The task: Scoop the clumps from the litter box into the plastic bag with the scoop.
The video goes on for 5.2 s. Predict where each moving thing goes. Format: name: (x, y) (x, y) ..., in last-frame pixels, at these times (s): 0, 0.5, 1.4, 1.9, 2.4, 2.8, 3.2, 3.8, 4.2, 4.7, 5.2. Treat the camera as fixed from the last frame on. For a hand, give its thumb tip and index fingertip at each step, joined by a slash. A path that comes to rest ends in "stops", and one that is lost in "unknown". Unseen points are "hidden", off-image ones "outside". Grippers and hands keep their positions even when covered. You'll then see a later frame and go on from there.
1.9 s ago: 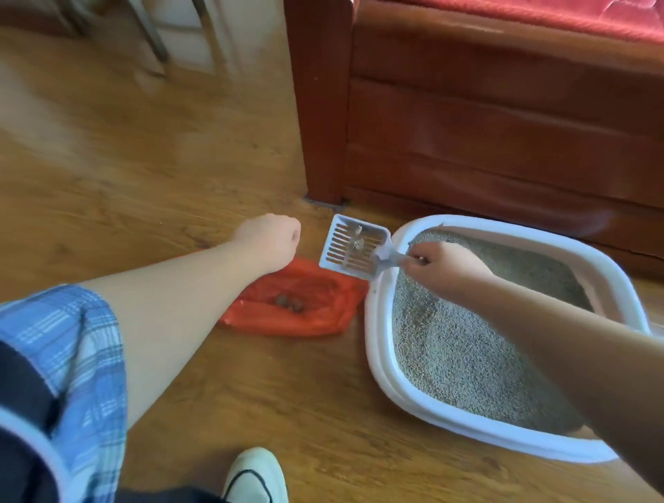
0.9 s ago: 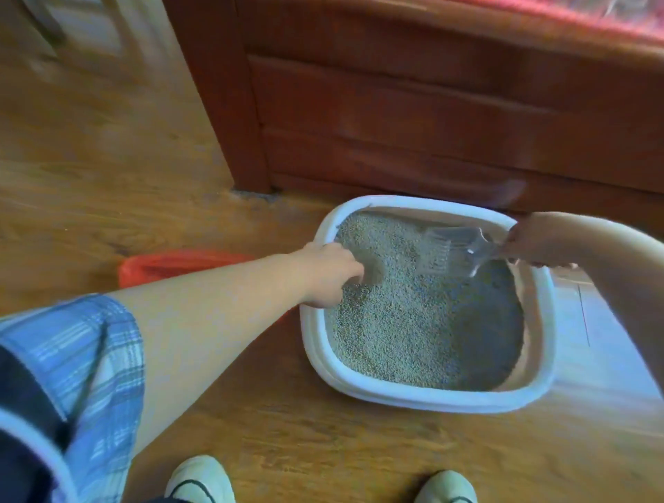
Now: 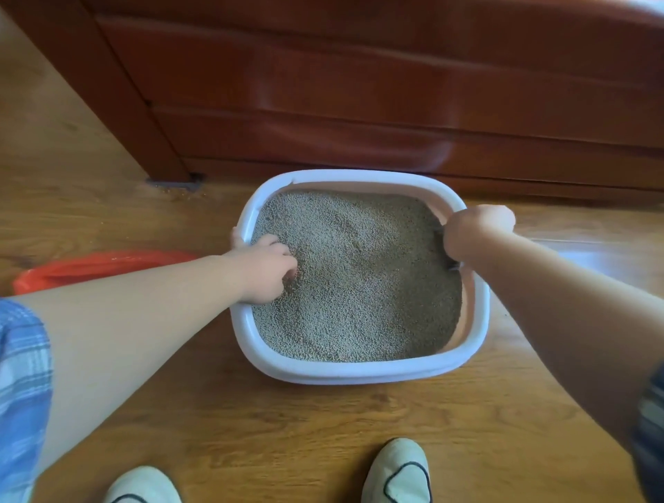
gray slotted litter scoop: (446, 247) (451, 248) (408, 261) (361, 250) (357, 250) (351, 235) (346, 231) (339, 233) (319, 223) (142, 261) (243, 193)
left hand: (272, 276)/(290, 279) (270, 291)/(279, 277) (263, 292)/(272, 283) (262, 287)/(270, 283) (265, 290)/(272, 285) (266, 289)/(274, 284) (265, 289)/(274, 285) (264, 290)/(273, 285) (241, 269)/(255, 278) (23, 260)/(59, 269) (174, 270)/(201, 268)
right hand: (470, 235)/(465, 237) (447, 243)/(482, 241) (420, 258)/(443, 275) (369, 258)/(376, 276) (362, 259)/(372, 279) (359, 255)/(372, 278) (359, 251)/(375, 272) (357, 256)/(379, 271) (340, 247)/(362, 263) (193, 257)/(192, 253) (278, 206)/(287, 218)

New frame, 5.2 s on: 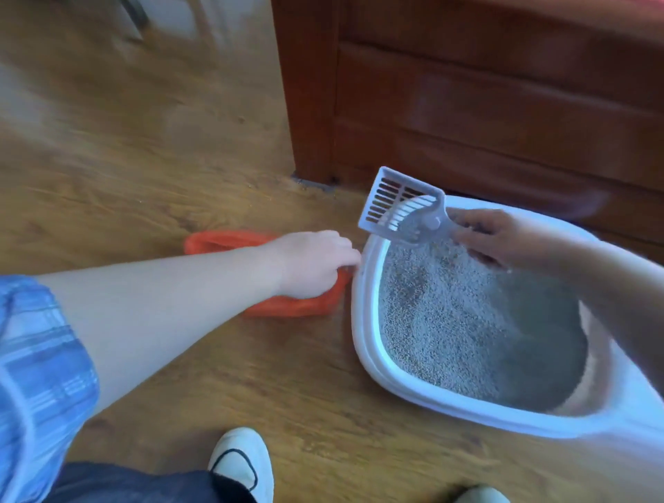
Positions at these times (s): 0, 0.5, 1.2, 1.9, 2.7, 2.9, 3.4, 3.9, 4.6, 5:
gray slotted litter scoop: (413, 212) (499, 338) (426, 335) (444, 311) (472, 299) (463, 293) (453, 263) (300, 257) (473, 211) (519, 285)
left hand: (333, 266)/(350, 269) (386, 335)/(399, 297) (373, 325)/(428, 266) (375, 321)/(384, 296) (373, 321)/(381, 298) (373, 321)/(381, 297) (364, 267)/(375, 277) (249, 211)/(273, 216) (366, 275)/(390, 270) (391, 319)/(396, 296)
right hand: (445, 230)/(450, 243) (505, 334)/(545, 357) (429, 335)/(446, 354) (467, 324)/(490, 343) (497, 308)/(526, 326) (488, 302)/(514, 323) (477, 277)/(506, 300) (327, 255)/(333, 252) (499, 218)/(533, 238) (539, 272)/(568, 300)

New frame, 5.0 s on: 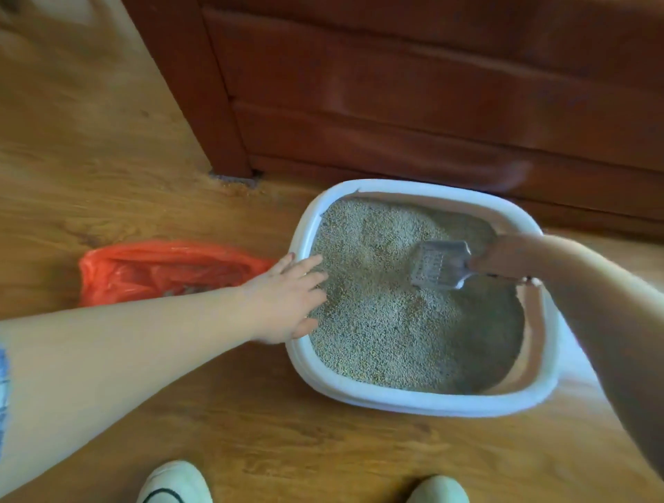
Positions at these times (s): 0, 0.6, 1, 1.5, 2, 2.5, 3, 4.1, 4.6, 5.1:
gray slotted litter scoop: (449, 265) (391, 256) (379, 255) (387, 271) (397, 275) (409, 300) (365, 307) (381, 277) (384, 257) (344, 251)
left hand: (319, 320)/(327, 292) (321, 321)/(330, 294) (320, 320)/(327, 293) (319, 320)/(323, 295) (318, 319)/(323, 293) (319, 319)/(331, 295) (319, 320)/(335, 306) (319, 319)/(332, 315) (321, 319)/(331, 314) (317, 318)/(324, 318)
right hand: (467, 250)/(495, 276) (395, 261)/(399, 279) (399, 274)/(407, 294) (411, 286)/(427, 307) (424, 282)/(449, 299) (415, 299)/(445, 314) (359, 303)/(376, 322) (404, 289)/(420, 312) (406, 262)/(427, 285) (365, 244)/(373, 262)

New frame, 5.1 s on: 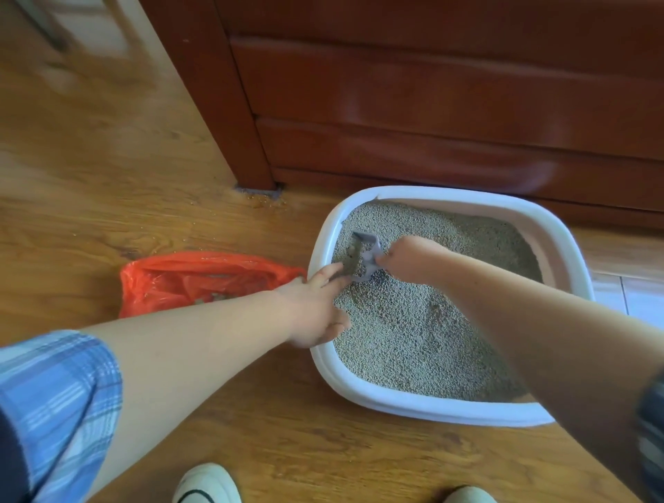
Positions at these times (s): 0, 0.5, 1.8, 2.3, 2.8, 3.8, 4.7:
gray slotted litter scoop: (364, 257) (393, 272) (362, 239) (368, 235) (374, 230) (479, 323) (536, 315)
left hand: (339, 323)/(346, 324) (339, 323)/(349, 323) (293, 301)/(316, 293) unknown
right hand: (386, 249)/(394, 267) (417, 288)/(433, 310) (391, 255)/(412, 279) unknown

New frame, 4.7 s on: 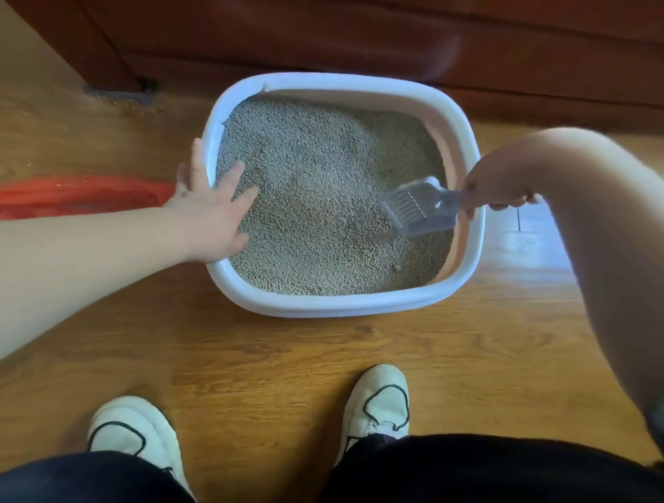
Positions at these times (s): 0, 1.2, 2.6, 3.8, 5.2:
gray slotted litter scoop: (430, 205) (380, 247) (241, 159) (351, 201) (334, 193)
left hand: (250, 234)/(255, 181) (270, 252)/(267, 247) (132, 236)/(178, 224) (240, 245)/(223, 242) (237, 242)/(222, 244)
right hand: (455, 201)/(484, 214) (414, 242)/(430, 252) (284, 161)/(293, 178) (359, 197)/(390, 214) (369, 206)/(378, 223)

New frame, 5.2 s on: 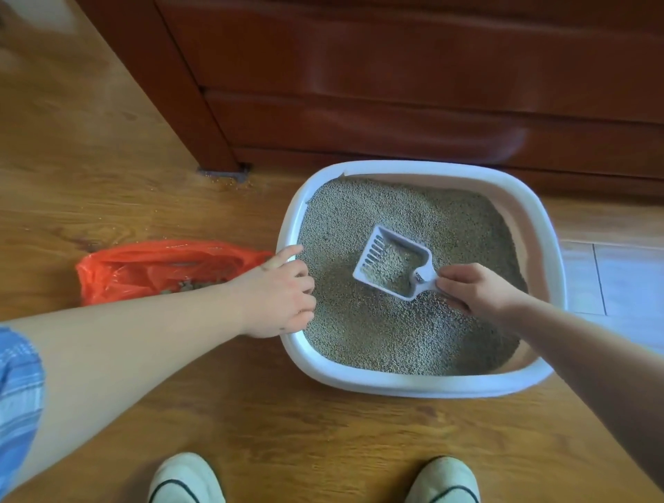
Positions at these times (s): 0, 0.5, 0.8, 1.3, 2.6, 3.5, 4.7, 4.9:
gray slotted litter scoop: (403, 268) (414, 245) (362, 230) (380, 248) (460, 272) (417, 266) (569, 275) (562, 275)
left hand: (309, 310)/(294, 309) (310, 309)/(294, 310) (307, 309)/(293, 310) (310, 308)/(294, 309) (309, 308)/(297, 310) (323, 298)/(325, 287) (535, 287)/(559, 260) (515, 290)/(547, 260)
right hand: (438, 282)/(448, 300) (437, 252)/(438, 262) (382, 241)/(381, 232) (410, 255)/(422, 273) (491, 278)/(498, 293) (463, 303)/(461, 286) (575, 323)/(578, 317) (562, 319)/(571, 318)

